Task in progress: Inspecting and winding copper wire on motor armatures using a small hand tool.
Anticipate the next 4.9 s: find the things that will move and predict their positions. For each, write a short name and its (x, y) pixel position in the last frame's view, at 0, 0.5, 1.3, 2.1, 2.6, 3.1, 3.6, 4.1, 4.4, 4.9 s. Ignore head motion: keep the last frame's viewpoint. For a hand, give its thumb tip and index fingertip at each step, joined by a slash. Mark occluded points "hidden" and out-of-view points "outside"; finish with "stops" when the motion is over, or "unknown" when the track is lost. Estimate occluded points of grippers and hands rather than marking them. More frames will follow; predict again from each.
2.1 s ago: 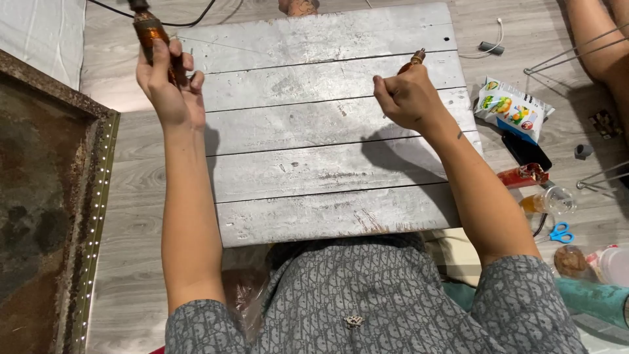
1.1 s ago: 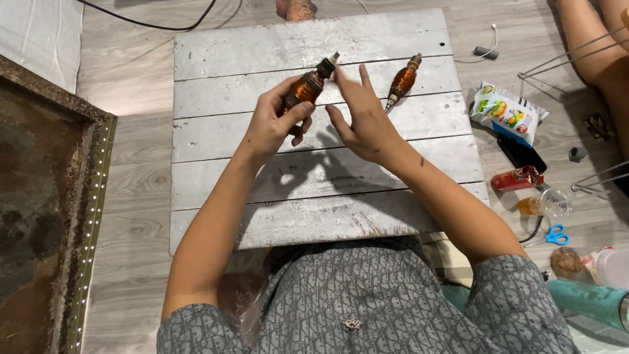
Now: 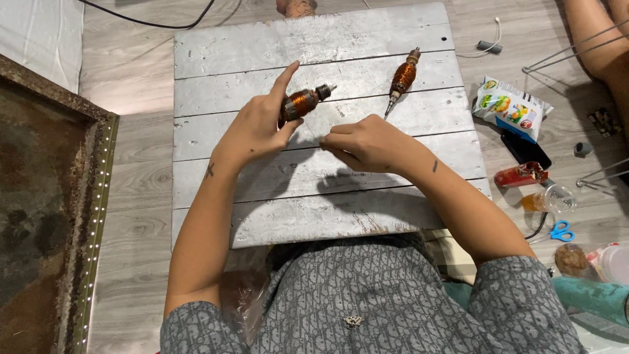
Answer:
large copper-wound motor armature: (300, 104) (302, 115) (325, 148) (303, 115) (310, 124) (314, 140) (315, 152) (305, 150) (302, 136) (284, 126)
left hand: (291, 126)/(293, 60) (295, 132)/(295, 55) (321, 158)/(333, 90) (300, 137)/(291, 55) (307, 142)/(307, 66) (311, 158)/(311, 72) (315, 168)/(321, 86) (303, 169)/(312, 82) (293, 153)/(299, 82) (282, 146)/(278, 71)
right hand: (332, 147)/(329, 147) (329, 153)/(328, 155) (344, 116)/(338, 117) (334, 143)/(327, 147) (335, 138)/(326, 142) (340, 137)/(336, 142) (339, 131)/(345, 136) (331, 140)/(333, 139) (324, 130)/(308, 135) (319, 158)/(313, 163)

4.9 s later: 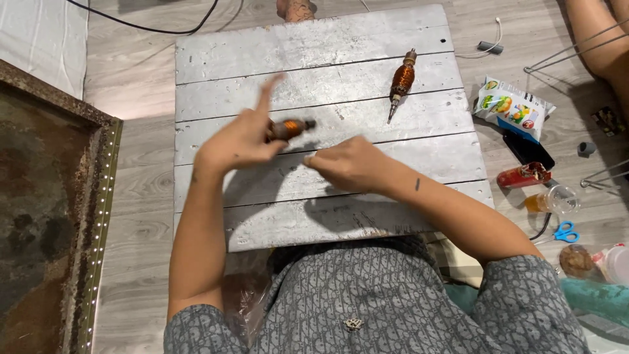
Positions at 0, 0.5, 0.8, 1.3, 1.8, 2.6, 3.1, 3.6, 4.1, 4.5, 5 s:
large copper-wound motor armature: (285, 129) (288, 122) (326, 165) (320, 164) (317, 166) (304, 148) (302, 143) (302, 126) (295, 121) (315, 159) (286, 150)
slim copper-wound motor armature: (403, 80) (403, 80) (403, 80) (403, 80) (403, 80) (403, 80) (406, 80) (393, 94) (393, 108) stops
left hand: (283, 148)/(279, 74) (275, 140)/(274, 58) (310, 176)/(333, 115) (304, 180)/(315, 148) (301, 181)/(310, 158) (288, 163)/(292, 139) (287, 157)/(288, 133) (295, 144)/(290, 114) (295, 139)/(287, 107) (299, 172)/(302, 142) (283, 166)/(278, 134)
right hand: (320, 160)/(314, 165) (314, 176)/(310, 175) (347, 121)/(325, 118) (339, 127)/(319, 124) (339, 136)/(325, 136) (330, 180)/(321, 181) (329, 176)/(324, 180) (326, 158)/(323, 161) (320, 149)/(313, 152) (322, 132)/(318, 133) (312, 130)/(310, 134)

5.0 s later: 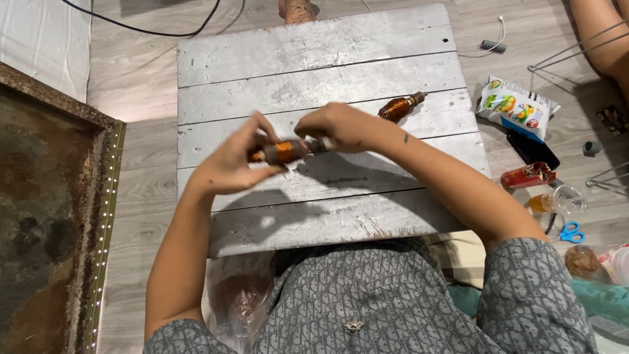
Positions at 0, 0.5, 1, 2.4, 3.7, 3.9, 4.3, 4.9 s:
large copper-wound motor armature: (285, 151) (284, 162) (271, 147) (281, 148) (264, 115) (288, 149) (271, 133) (277, 132)
left hand: (282, 168)/(277, 136) (281, 176)/(279, 146) (268, 164)/(266, 130) (275, 165)/(272, 136) (265, 136)/(251, 108) (280, 163)/(280, 138) (268, 152)/(261, 125) (268, 149)/(268, 123)
right hand: (312, 131)/(309, 136) (306, 129)/(298, 136) (315, 136)/(300, 140) (314, 143)/(301, 137) (309, 168)/(300, 174) (314, 122)/(302, 121) (311, 167)/(307, 171) (309, 145)/(299, 153)

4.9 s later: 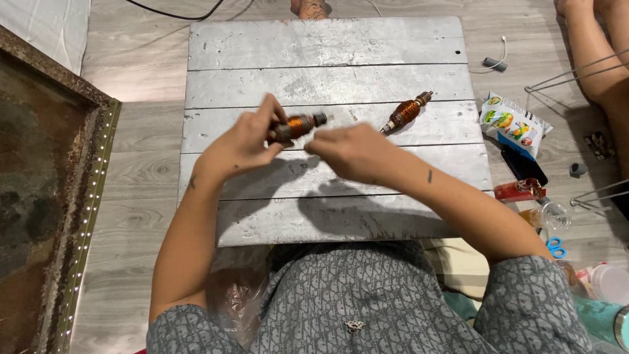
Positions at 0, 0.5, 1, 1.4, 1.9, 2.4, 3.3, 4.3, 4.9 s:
large copper-wound motor armature: (293, 127) (290, 111) (289, 109) (296, 133) (298, 136) (304, 145) (328, 161) (312, 128) (320, 138)
slim copper-wound motor armature: (405, 113) (405, 113) (405, 113) (405, 113) (405, 113) (405, 113) (405, 113) (405, 113) (380, 122)
left hand: (282, 143)/(285, 117) (287, 129)/(277, 104) (289, 128)/(277, 101) (292, 155)/(286, 122) (298, 155)/(293, 125) (302, 164)/(297, 134) (321, 177)/(320, 155) (316, 149)/(304, 121) (320, 158)/(316, 124)
right hand: (323, 143)/(312, 150) (323, 143)/(320, 149) (323, 141)/(317, 147) (333, 133)/(330, 142) (327, 152)/(325, 154) (337, 144)/(337, 148) (345, 131)/(343, 137) (336, 141)/(337, 149) (339, 136)/(340, 145)

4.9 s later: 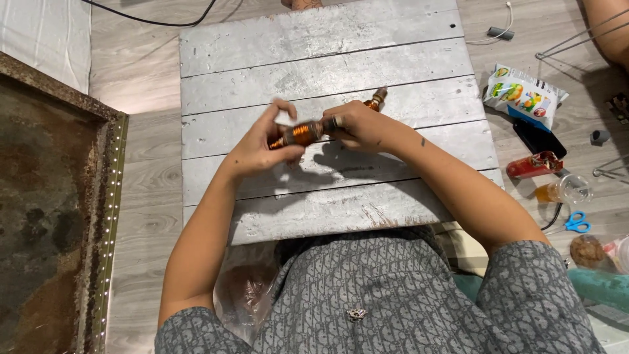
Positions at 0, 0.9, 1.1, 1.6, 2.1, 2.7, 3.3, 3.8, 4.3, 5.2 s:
large copper-wound motor armature: (303, 133) (290, 111) (291, 111) (278, 101) (247, 93) (159, 71) (161, 58) (252, 62) (314, 136) (316, 134)
slim copper-wound motor armature: (368, 107) (347, 132) (345, 130) (337, 123) (336, 107) (361, 81) (380, 72) (380, 72) (380, 72) (359, 88)
left hand: (304, 153)/(297, 119) (296, 124)/(292, 90) (298, 125)/(293, 90) (290, 112)/(277, 79) (265, 105)/(242, 69) (182, 69)/(150, 48) (188, 73)/(156, 22) (266, 77)/(255, 34) (305, 151)/(305, 125) (304, 150)/(308, 129)
right hand: (325, 128)/(327, 136) (356, 147)/(350, 119) (357, 139)/(351, 121) (362, 124)/(352, 111) (366, 106)/(350, 90) (387, 85)/(375, 73) (324, 75)/(321, 2) (305, 103)/(300, 102) (341, 128)/(311, 119) (342, 94)/(335, 100)

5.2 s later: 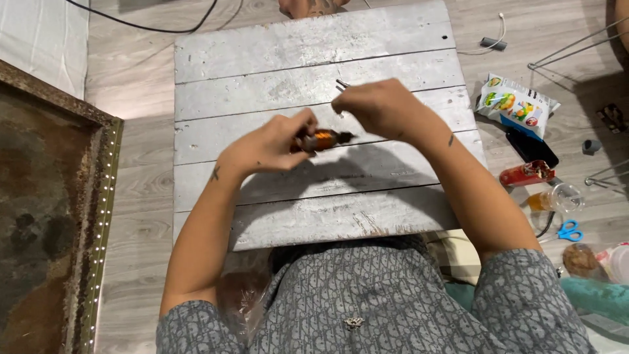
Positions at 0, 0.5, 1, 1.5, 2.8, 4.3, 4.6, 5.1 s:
large copper-wound motor armature: (319, 140) (282, 95) (303, 116) (305, 137) (281, 100) (102, 119) (130, 105) outside
slim copper-wound motor armature: (362, 96) (346, 112) (335, 121) (337, 125) (312, 139) (148, 67) (168, 51) (187, 71)
left hand: (307, 155)/(312, 135) (280, 113)/(273, 79) (307, 136)/(303, 92) (295, 153)/(316, 100) (294, 121)/(292, 76) (123, 143)/(99, 91) (159, 134)/(130, 69) outside
right hand: (345, 102)/(338, 108) (326, 126)/(323, 129) (332, 128)/(331, 131) (326, 106)/(320, 114) (327, 134)/(303, 140) (201, 114)/outside (191, 130)/(119, 73) (246, 27)/(233, 29)

